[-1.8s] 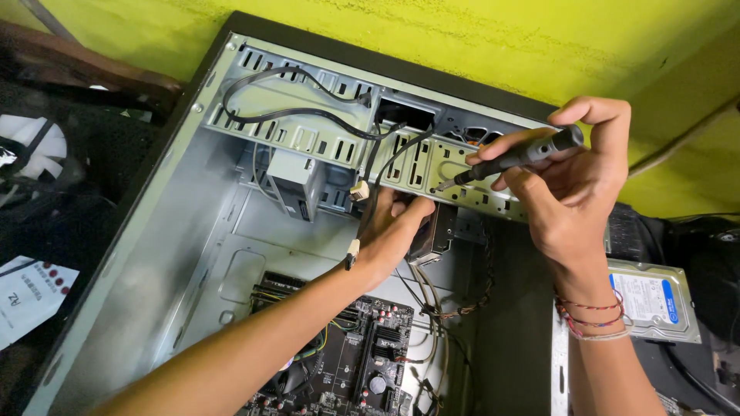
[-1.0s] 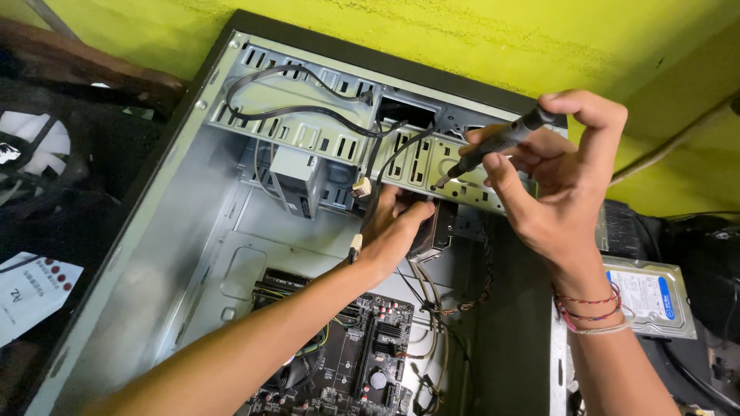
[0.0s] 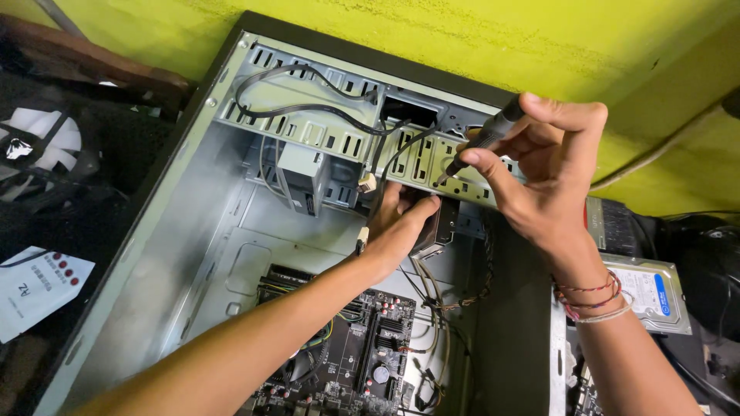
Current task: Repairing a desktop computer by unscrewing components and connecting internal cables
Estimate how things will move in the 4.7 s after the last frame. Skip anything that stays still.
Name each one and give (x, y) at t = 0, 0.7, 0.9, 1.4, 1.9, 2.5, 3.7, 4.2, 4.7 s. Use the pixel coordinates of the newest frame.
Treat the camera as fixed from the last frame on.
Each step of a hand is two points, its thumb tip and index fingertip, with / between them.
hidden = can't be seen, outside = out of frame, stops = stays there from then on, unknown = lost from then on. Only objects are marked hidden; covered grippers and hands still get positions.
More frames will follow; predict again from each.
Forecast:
dark grey screwdriver: (486, 139) (487, 140) (485, 138) (486, 137) (483, 136) (484, 137) (488, 138) (562, 118) (549, 122)
left hand: (435, 200)/(424, 183) (430, 213)/(416, 207) (429, 208)/(414, 206) (435, 206)/(421, 187) (438, 201)/(423, 181) (439, 201)/(421, 181) (438, 202)/(426, 183) (426, 196)/(437, 198) (427, 197)/(417, 198)
right hand: (467, 153)/(528, 110) (480, 152)/(526, 109) (477, 153)/(524, 106) (472, 155)/(526, 108) (474, 153)/(523, 102) (471, 153)/(523, 101) (478, 153)/(530, 105) (562, 122)/(622, 80) (548, 130)/(599, 84)

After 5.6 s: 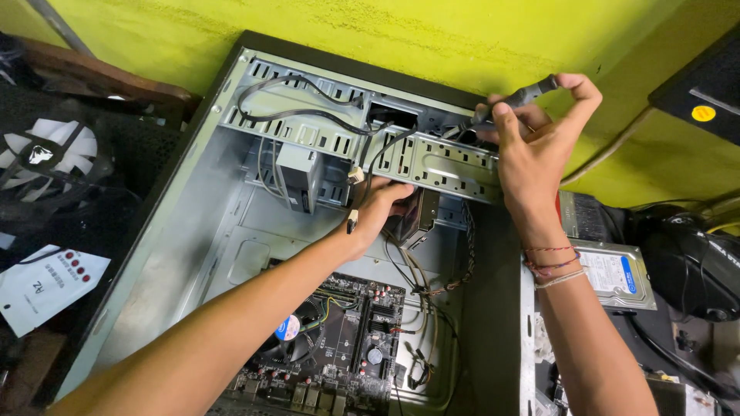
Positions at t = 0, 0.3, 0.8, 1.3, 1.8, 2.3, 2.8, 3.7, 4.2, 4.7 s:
dark grey screwdriver: (504, 105) (494, 111) (484, 115) (473, 124) (466, 127) (453, 134) (453, 132) (453, 133) (475, 128) (464, 148)
left hand: (410, 188)/(408, 192) (410, 188)/(409, 191) (412, 191)/(408, 181) (411, 187)/(408, 189) (411, 186)/(410, 189) (412, 185)/(411, 181) (412, 183)/(411, 180) (412, 184)/(411, 177) (412, 191)/(403, 185) (403, 183)/(397, 183)
right hand: (499, 102)/(553, 86) (497, 99)/(550, 99) (494, 103)/(540, 93) (468, 120)/(516, 97) (460, 126)/(506, 102) (444, 147)/(488, 99) (445, 145)/(489, 98) (444, 144)/(492, 98) (462, 129)/(513, 125) (432, 172)/(446, 159)

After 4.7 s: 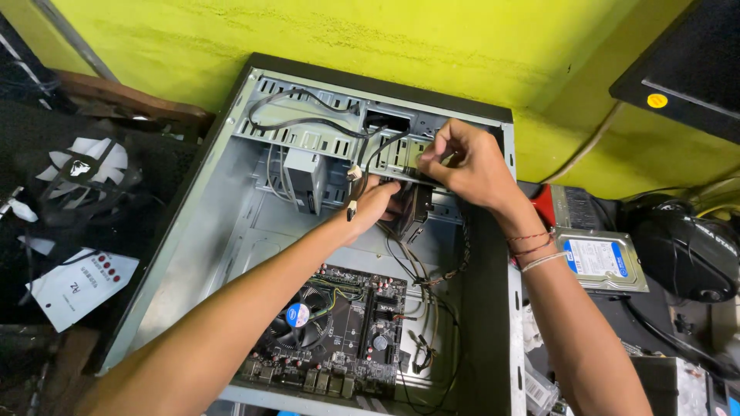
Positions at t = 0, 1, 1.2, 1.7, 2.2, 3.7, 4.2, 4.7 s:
dark grey screwdriver: (452, 145) (438, 176) stops
thin dark SATA cable: hidden (397, 252) (399, 257) (396, 266) (385, 283) (387, 270) (381, 270) (357, 280)
left hand: (401, 184)/(397, 185) (391, 320)/(395, 299) (385, 326)/(395, 313) (377, 264)/(365, 266) (335, 293)/(308, 308) outside unknown
right hand: (424, 168)/(436, 156) (405, 252)/(430, 255) (415, 286)/(424, 283) (420, 302)/(416, 290) (413, 310)/(412, 298) (414, 317)/(407, 304) (414, 321)/(414, 321) (381, 314)/(378, 319)

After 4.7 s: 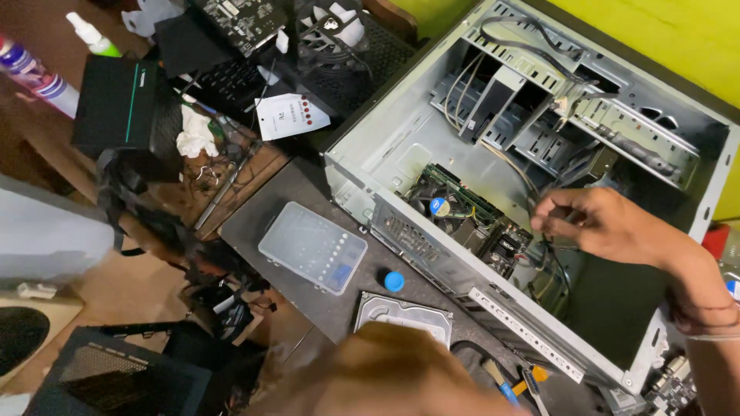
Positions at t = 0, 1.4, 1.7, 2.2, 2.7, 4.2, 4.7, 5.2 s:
white AZ packet with red dots: (291, 116) (291, 116) (291, 116) (291, 116) (288, 114) (578, 167) (535, 161) (549, 168)
thin dark SATA cable: (532, 194) (470, 184) (470, 184) hidden hidden hidden hidden hidden
left hand: outside/(485, 347) (344, 215)/(326, 227) (323, 214)/(317, 212) (287, 149)/(278, 144) (271, 131)/(266, 139) (540, 131)/(537, 143) (516, 128)/(517, 149) (518, 123)/(524, 152)
right hand: (545, 229)/(535, 235) (359, 278)/(354, 267) (335, 260)/(334, 249) (266, 151)/(279, 151) (274, 125)/(281, 129) (584, 115)/(576, 111) (567, 142)/(558, 151) (593, 153)/(574, 160)

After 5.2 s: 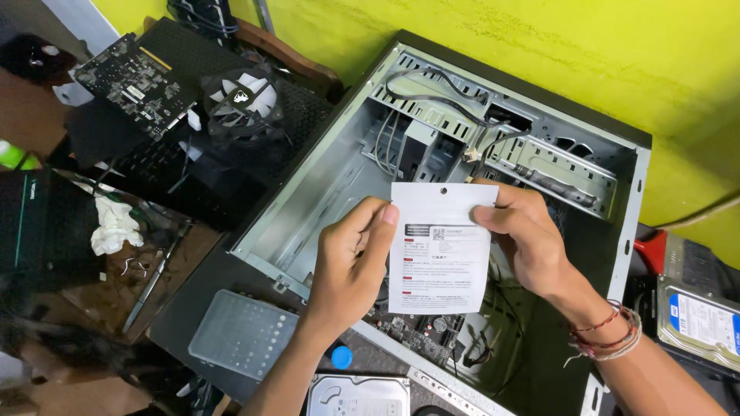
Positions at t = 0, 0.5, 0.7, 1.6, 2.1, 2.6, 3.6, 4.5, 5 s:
white AZ packet with red dots: (439, 247) (429, 257) (430, 258) (434, 263) (437, 263) (437, 264) (435, 231) (437, 235) (431, 231)
left hand: (390, 215)/(404, 241) (379, 215)/(398, 241) (378, 217)/(395, 243) (384, 219)/(399, 248) (389, 224)/(400, 249) (391, 223)/(402, 247) (423, 243)/(418, 244) (429, 250)/(424, 245) (417, 236)/(423, 238)
right hand: (481, 224)/(466, 231) (460, 247)/(451, 257) (464, 245)/(454, 254) (479, 253)/(458, 253) (480, 254)/(463, 255) (480, 253)/(462, 254) (464, 249)/(452, 249) (464, 250)/(457, 257) (462, 235)/(466, 253)

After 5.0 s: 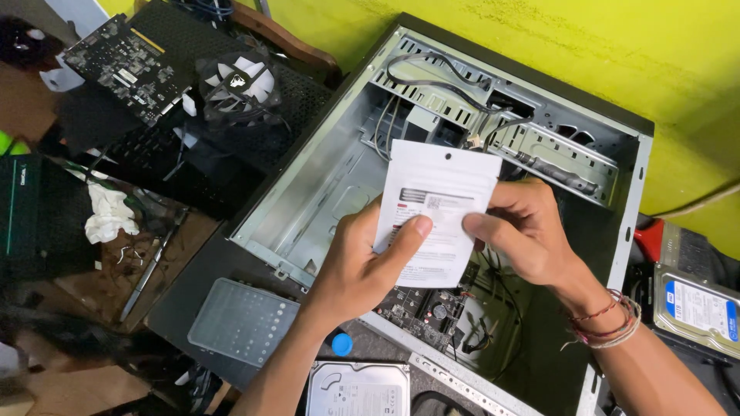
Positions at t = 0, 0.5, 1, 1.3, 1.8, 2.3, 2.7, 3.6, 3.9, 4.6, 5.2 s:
white AZ packet with red dots: (436, 215) (454, 214) (381, 172) (390, 180) (416, 174) (413, 178) (407, 180) (409, 197) (405, 201) (367, 197) (115, 149)
left hand: (423, 219)/(428, 222) (443, 256)/(438, 219) (395, 200)/(384, 183) (416, 216)/(395, 202) (379, 201)/(357, 176) (368, 197)/(345, 177) (364, 191)/(348, 175) (409, 207)/(384, 207) (407, 197)/(383, 235) (350, 208)/(361, 230) (88, 238)/(100, 227)
right hand: (467, 220)/(470, 239) (438, 262)/(410, 231) (428, 240)/(423, 204) (425, 260)/(420, 226) (434, 221)/(450, 246) (426, 233)/(444, 264) (430, 233)/(445, 265) (431, 241)/(453, 277) (431, 244)/(454, 280) (399, 229)/(407, 267) (167, 158)/(194, 173)

